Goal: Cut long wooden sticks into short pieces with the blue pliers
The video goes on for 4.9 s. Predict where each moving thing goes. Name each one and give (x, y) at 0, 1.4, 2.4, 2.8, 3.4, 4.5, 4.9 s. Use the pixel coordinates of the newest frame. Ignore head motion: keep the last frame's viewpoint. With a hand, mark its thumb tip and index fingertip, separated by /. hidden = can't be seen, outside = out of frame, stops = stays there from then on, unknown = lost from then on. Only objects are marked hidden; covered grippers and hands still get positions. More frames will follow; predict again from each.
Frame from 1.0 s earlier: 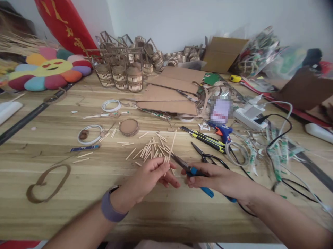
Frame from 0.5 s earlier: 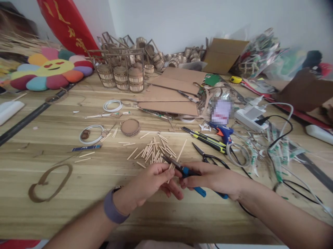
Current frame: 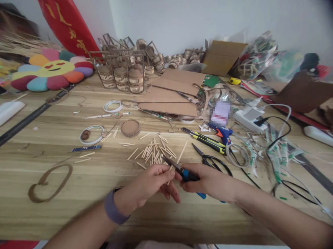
blue-handled pliers: (185, 174) (181, 170) (180, 161) (189, 160) (182, 166) (174, 166) (175, 165)
partly cut wooden stick: (181, 154) (180, 151) (175, 169) (179, 169) (174, 167) (173, 150) (172, 151)
left hand: (180, 169)/(179, 180) (175, 163)/(174, 175) (169, 172)/(168, 179) (173, 173)/(169, 183) (176, 165)/(175, 176) (176, 166)/(175, 169) (177, 163)/(177, 168)
right hand: (185, 188)/(185, 183) (178, 180)/(176, 179) (178, 166)/(176, 161) (180, 166)/(182, 163) (178, 170)/(176, 164) (165, 178)/(169, 157) (167, 174)/(170, 155)

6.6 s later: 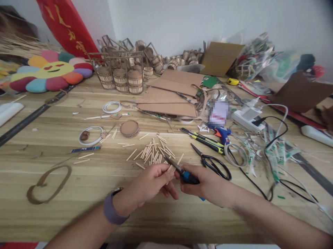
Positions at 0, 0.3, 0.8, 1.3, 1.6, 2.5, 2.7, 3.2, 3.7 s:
blue-handled pliers: (185, 175) (185, 175) (185, 175) (184, 175) (181, 167) (177, 161) (191, 165) (180, 168) (187, 156)
partly cut wooden stick: (178, 163) (178, 162) (178, 164) (177, 163) (171, 154) (172, 170) (172, 172) (170, 176) (172, 167)
short wooden measuring piece: (169, 169) (169, 169) (169, 168) (168, 168) (164, 160) (169, 165) (171, 166) (167, 163) (163, 161)
left hand: (180, 169)/(179, 181) (179, 169)/(177, 179) (177, 168)/(177, 180) (176, 167)/(176, 181) (168, 159)/(170, 170) (167, 169)/(166, 179) (172, 168)/(169, 181) (178, 167)/(174, 178) (169, 161)/(167, 174)
right hand: (184, 187)/(181, 183) (179, 183)/(179, 182) (182, 188)/(178, 183) (179, 187)/(181, 183) (176, 174)/(175, 173) (176, 165)/(173, 161) (181, 173)/(183, 172) (176, 171)/(172, 169) (177, 161)/(178, 159)

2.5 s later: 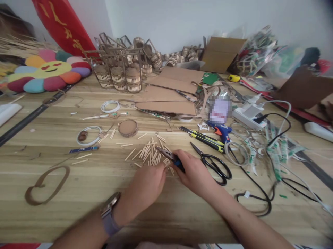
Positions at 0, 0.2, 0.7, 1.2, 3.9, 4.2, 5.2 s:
blue-handled pliers: (176, 160) (190, 164) (179, 168) (186, 156) hidden (158, 122) (177, 161)
short wooden measuring piece: (168, 164) (169, 166) (166, 163) (162, 160) (164, 191) (164, 185) hidden
left hand: (166, 168)/(165, 178) (171, 168)/(168, 181) (177, 167)/(173, 177) (168, 161)/(166, 174) (168, 184)/(169, 190) (168, 181)/(170, 188) (139, 136)/(147, 137)
right hand: (175, 164)/(172, 160) (179, 173)/(182, 172) (174, 171)/(170, 168) (176, 160)/(177, 158) unknown

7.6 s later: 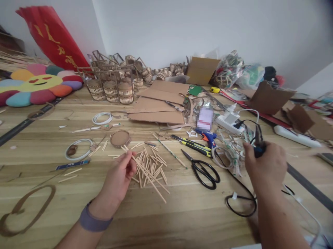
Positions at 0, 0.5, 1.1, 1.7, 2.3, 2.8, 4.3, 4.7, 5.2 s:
blue-handled pliers: (259, 147) (159, 176) (178, 159) (174, 167) (170, 169) (155, 176) (175, 176) (173, 179) (173, 179)
short wooden measuring piece: hidden hidden (159, 170) (152, 162) (145, 155) hidden (155, 175) (157, 178) (158, 179)
long wooden chopstick: (144, 174) (157, 187) (168, 160) (149, 152) (132, 142) (138, 143) (162, 155) (164, 159) (165, 160)
second long wooden chopstick: (148, 171) (164, 190) (177, 185) hidden hidden hidden hidden hidden hidden
left hand: (135, 150)/(137, 155) (149, 158)/(149, 168) (161, 170)/(165, 181) (159, 166)/(159, 174) (149, 160)/(152, 167) (152, 162)/(154, 170) (162, 176)/(164, 182) (164, 181)/(167, 189) (165, 182)/(167, 191)
right hand: (242, 143)/(252, 149) (159, 186)/(157, 181) (166, 160)/(171, 159) (157, 173)/(164, 165) (154, 180)/(160, 171) (155, 193)/(150, 187) (182, 188)/(173, 188) (180, 193)/(169, 191) (181, 193)/(172, 192)

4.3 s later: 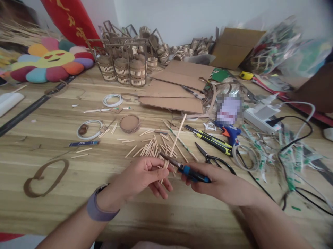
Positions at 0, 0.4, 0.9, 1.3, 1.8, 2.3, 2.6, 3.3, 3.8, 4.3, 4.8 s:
blue-handled pliers: (186, 170) (183, 173) (183, 173) (182, 173) (181, 172) (181, 173) (181, 173) (199, 158) (180, 159) (189, 156) (181, 167)
short wooden measuring piece: (164, 167) (166, 171) (167, 171) (166, 171) (164, 169) (164, 169) (165, 168) hidden hidden (171, 167) hidden
long wooden chopstick: (174, 147) (177, 151) (178, 152) (177, 152) (177, 149) (175, 152) (176, 151) (180, 143) (191, 158) (186, 161) (183, 162)
left hand: (173, 169)/(173, 175) (175, 175)/(176, 183) (175, 176)/(176, 185) (175, 176)/(173, 185) (172, 172)/(171, 179) (173, 170)/(173, 180) (173, 170)/(172, 180) (163, 161)/(160, 172) (165, 170)/(164, 177) (172, 171)/(168, 183) (176, 164)/(174, 174)
right hand: (193, 185)/(183, 183) (191, 189)/(178, 185) (191, 190)/(181, 186) (190, 188)/(182, 186) (188, 189)/(176, 180) (187, 191)/(178, 186) (186, 188)/(179, 186) (187, 163)/(185, 155) (177, 164)/(179, 158) (180, 163)/(182, 160) (178, 174)/(174, 164)

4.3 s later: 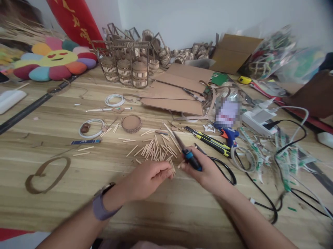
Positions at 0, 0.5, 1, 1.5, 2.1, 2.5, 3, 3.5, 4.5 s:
blue-handled pliers: (189, 156) (181, 166) (179, 168) (180, 166) (177, 167) (187, 166) (181, 170) (181, 171) (178, 170)
short wooden measuring piece: (172, 167) hidden hidden hidden hidden (152, 149) (163, 165) (165, 166) (162, 163)
long wooden chopstick: (186, 160) (183, 162) (181, 163) (172, 147) (172, 147) (158, 141) (172, 155) (174, 157) (174, 154)
left hand: (172, 170)/(168, 182) (177, 163)/(174, 173) (181, 169)/(175, 182) (178, 164)/(173, 171) (178, 164)/(177, 170) (161, 151)/(161, 158) (174, 165)/(172, 176) (175, 167)/(174, 180) (172, 164)/(169, 173)
right hand: (180, 163)/(182, 160) (179, 173)/(175, 164) (176, 173)/(172, 154) (168, 175)/(174, 155) (166, 179)/(171, 155) (185, 176)/(182, 177) (185, 180)/(171, 177) (185, 187)/(177, 183) (176, 181)/(171, 177)

